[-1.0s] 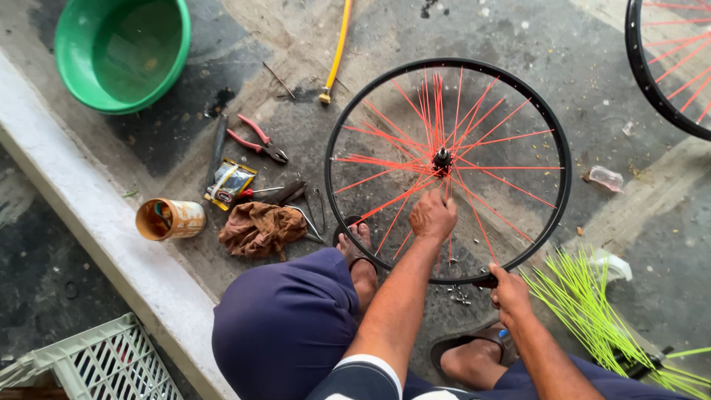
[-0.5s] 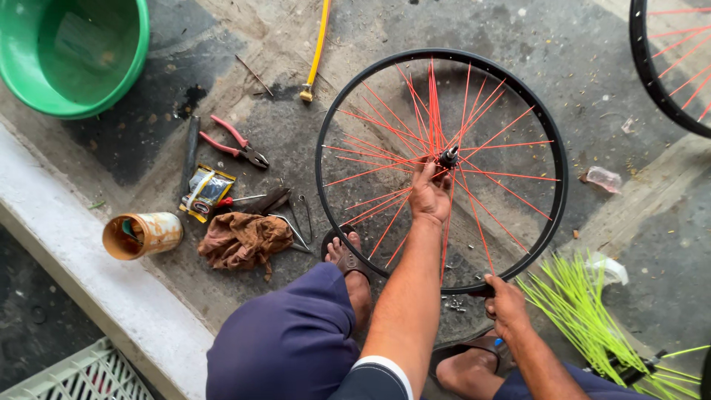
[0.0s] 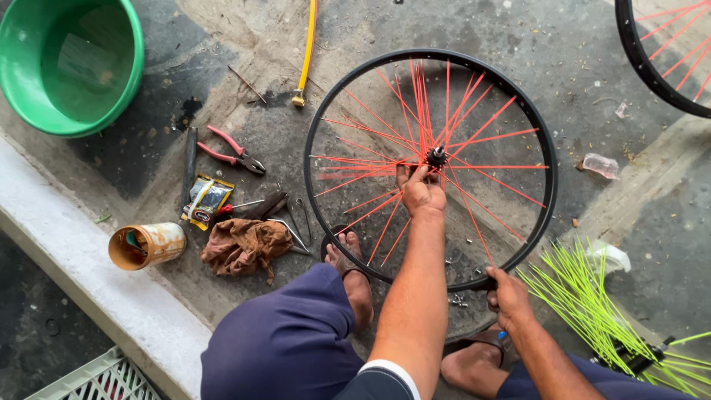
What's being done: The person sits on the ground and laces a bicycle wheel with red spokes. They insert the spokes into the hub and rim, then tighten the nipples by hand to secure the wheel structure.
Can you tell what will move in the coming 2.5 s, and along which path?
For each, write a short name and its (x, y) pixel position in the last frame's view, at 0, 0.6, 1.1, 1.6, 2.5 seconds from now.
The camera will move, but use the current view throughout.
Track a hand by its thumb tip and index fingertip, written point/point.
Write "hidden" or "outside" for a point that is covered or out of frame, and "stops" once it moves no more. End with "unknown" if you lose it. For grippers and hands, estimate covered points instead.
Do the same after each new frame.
black bicycle wheel with red spokes: (434, 162) (435, 160) (433, 175) (434, 181) (418, 174)
left hand: (425, 169)/(400, 159) (423, 174)/(411, 168) (444, 243)/(436, 241) (454, 259)/(449, 252) (497, 261)/(492, 259)
right hand: (491, 270)/(489, 278) (494, 266)/(495, 275) (506, 268)/(506, 279) (510, 275)/(508, 284) (514, 299)/(510, 290)

